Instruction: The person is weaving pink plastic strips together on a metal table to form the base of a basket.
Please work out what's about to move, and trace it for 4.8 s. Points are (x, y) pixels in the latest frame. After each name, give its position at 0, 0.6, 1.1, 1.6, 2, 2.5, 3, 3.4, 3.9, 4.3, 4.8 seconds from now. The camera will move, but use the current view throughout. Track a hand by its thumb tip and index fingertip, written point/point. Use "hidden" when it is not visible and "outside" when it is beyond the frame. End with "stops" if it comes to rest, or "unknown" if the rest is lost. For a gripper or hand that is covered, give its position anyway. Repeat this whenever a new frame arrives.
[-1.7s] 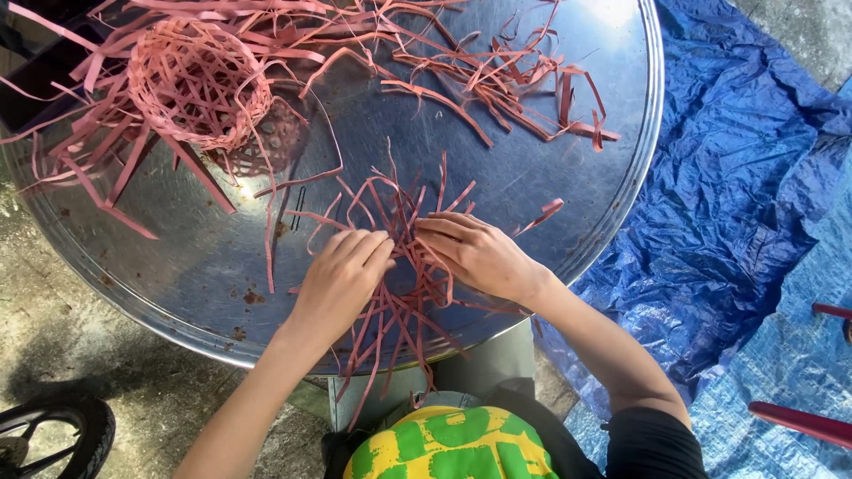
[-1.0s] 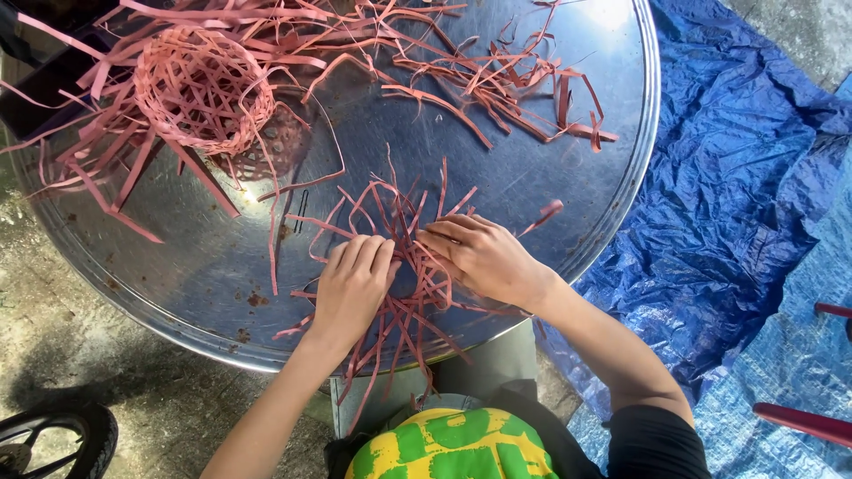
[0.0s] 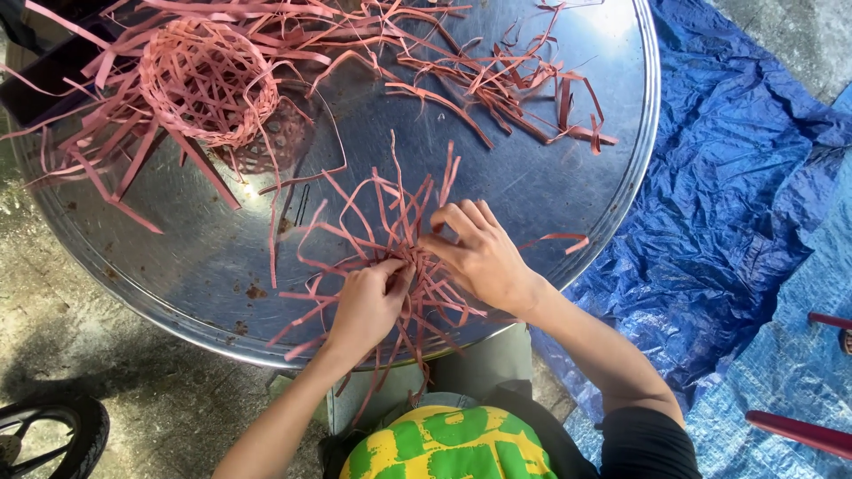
pink woven strip basket base: (403, 270) (408, 263) (410, 263) (414, 263) (424, 262) (419, 262) (423, 262) (419, 263) (407, 266) stops
left hand: (413, 269)/(417, 279) (411, 264)/(420, 271) (412, 264)/(419, 275) (424, 261)/(433, 294) (441, 282)/(440, 257) (432, 279)/(438, 265) (423, 296)/(421, 264) (428, 296)/(413, 251) (418, 288)/(405, 265) (418, 264)/(409, 259) (411, 256)/(408, 264)
right hand: (429, 246)/(424, 245) (446, 249)/(446, 241) (411, 259)/(417, 258) (430, 264)/(435, 258) (445, 256)/(450, 253) (430, 251)/(440, 247) (443, 246)/(439, 256) (440, 249)/(436, 261) (419, 256)/(421, 258) (418, 259)/(419, 261) (411, 245)/(413, 246)

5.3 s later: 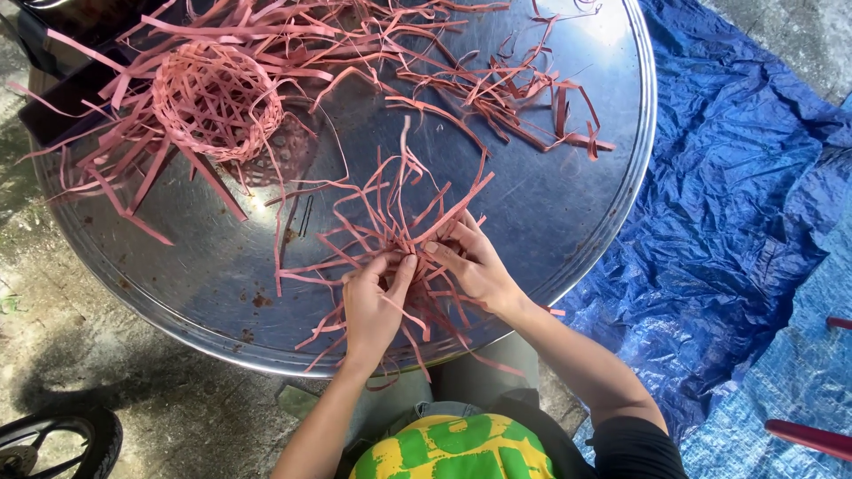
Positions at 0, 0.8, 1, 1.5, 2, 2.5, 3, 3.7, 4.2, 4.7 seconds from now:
left hand: (413, 257)/(415, 271) (415, 252)/(412, 277) (417, 255)/(414, 279) (425, 255)/(416, 256) (404, 259)/(398, 239) (408, 267)/(413, 232) (416, 268)/(410, 213) (393, 224)/(395, 221) (404, 234)/(409, 217) (417, 267)/(413, 245)
right hand: (424, 245)/(434, 256) (420, 257)/(424, 257) (435, 219)/(434, 220) (439, 220)/(469, 173) (432, 205)/(434, 196) (404, 194)/(400, 192) (421, 189)/(418, 178) (419, 197)/(420, 183) (432, 257)/(431, 251) (444, 271)/(440, 268)

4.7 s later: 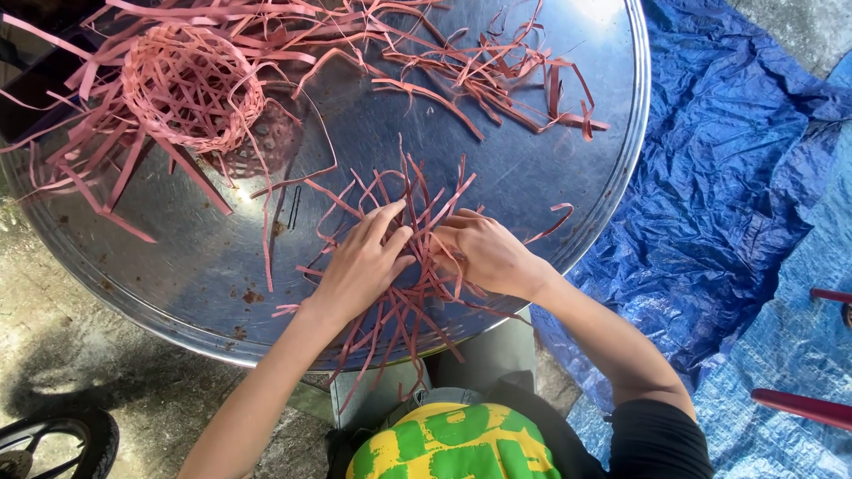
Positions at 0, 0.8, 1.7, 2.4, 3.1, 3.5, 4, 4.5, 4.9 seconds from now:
pink woven strip basket base: (403, 265) (421, 272) (427, 266) (426, 266) (424, 263) (417, 261) (411, 264) stops
left hand: (412, 256)/(407, 233) (447, 303)/(424, 267) (450, 300)/(437, 287) (444, 302)/(438, 285) (456, 296)/(432, 276) (427, 266)/(419, 253) (423, 257)/(413, 254) (415, 250)/(412, 254) (432, 251)/(418, 235)
right hand: (440, 260)/(436, 256) (479, 294)/(483, 298) (478, 291)/(480, 289) (474, 300)/(471, 284) (465, 297)/(466, 294) (460, 298)/(455, 293) (473, 271)/(468, 271) (441, 243)/(432, 238) (436, 227)/(431, 222)

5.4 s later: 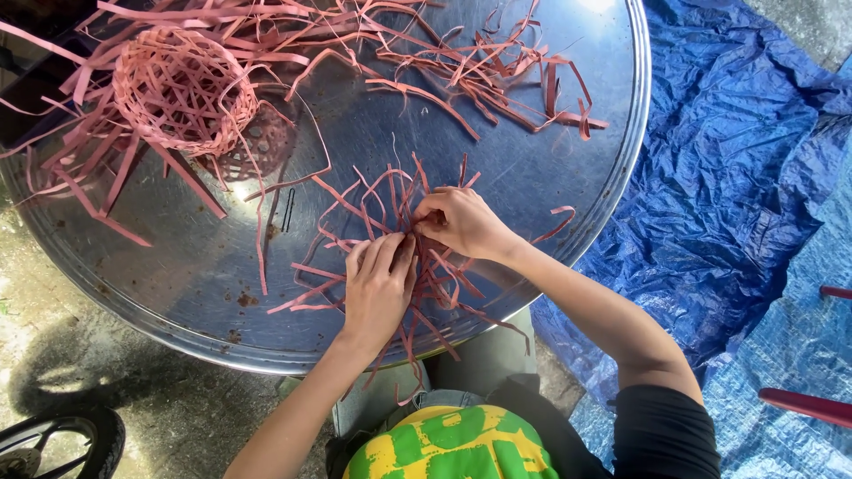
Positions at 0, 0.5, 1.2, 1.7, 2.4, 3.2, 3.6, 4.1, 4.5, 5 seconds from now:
pink woven strip basket base: (401, 261) (403, 263) (402, 262) (403, 264) (403, 266) (419, 261) stops
left hand: (416, 252)/(412, 236) (416, 255)/(417, 235) (418, 256)/(416, 235) (411, 263)/(413, 237) (393, 259)/(409, 235) (389, 313)/(385, 280) (392, 270)/(396, 255) (412, 254)/(402, 234) (411, 247)/(404, 236) (420, 252)/(420, 244)
right hand: (420, 227)/(420, 221) (439, 265)/(455, 267) (445, 294)/(449, 276) (446, 291)/(452, 278) (450, 304)/(456, 302) (469, 253)/(472, 258) (477, 257)/(470, 257) (482, 255)/(477, 255) (481, 254)/(473, 250) (478, 262)/(465, 250)

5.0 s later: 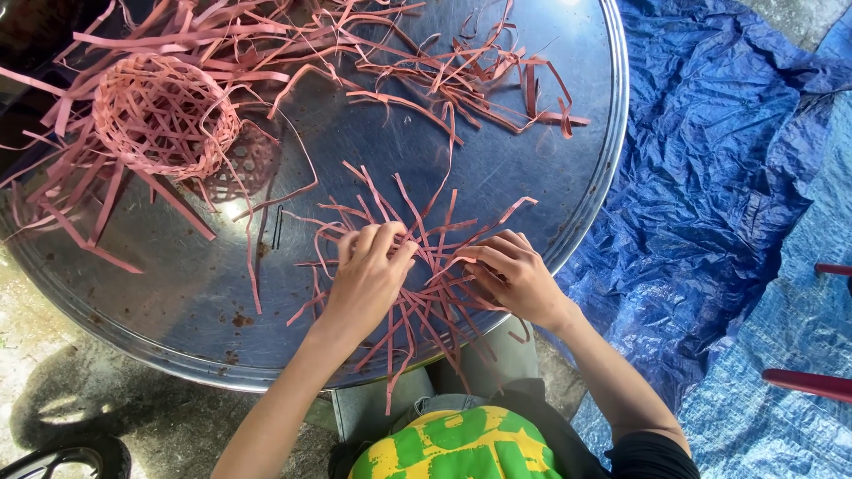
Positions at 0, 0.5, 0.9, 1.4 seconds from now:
left hand: (409, 260)/(409, 252) (425, 257)/(430, 251) (424, 256)/(429, 252) (442, 264)/(439, 260)
right hand: (467, 266)/(454, 255) (473, 274)/(456, 271) (482, 267)/(470, 259) (486, 255)/(473, 254)

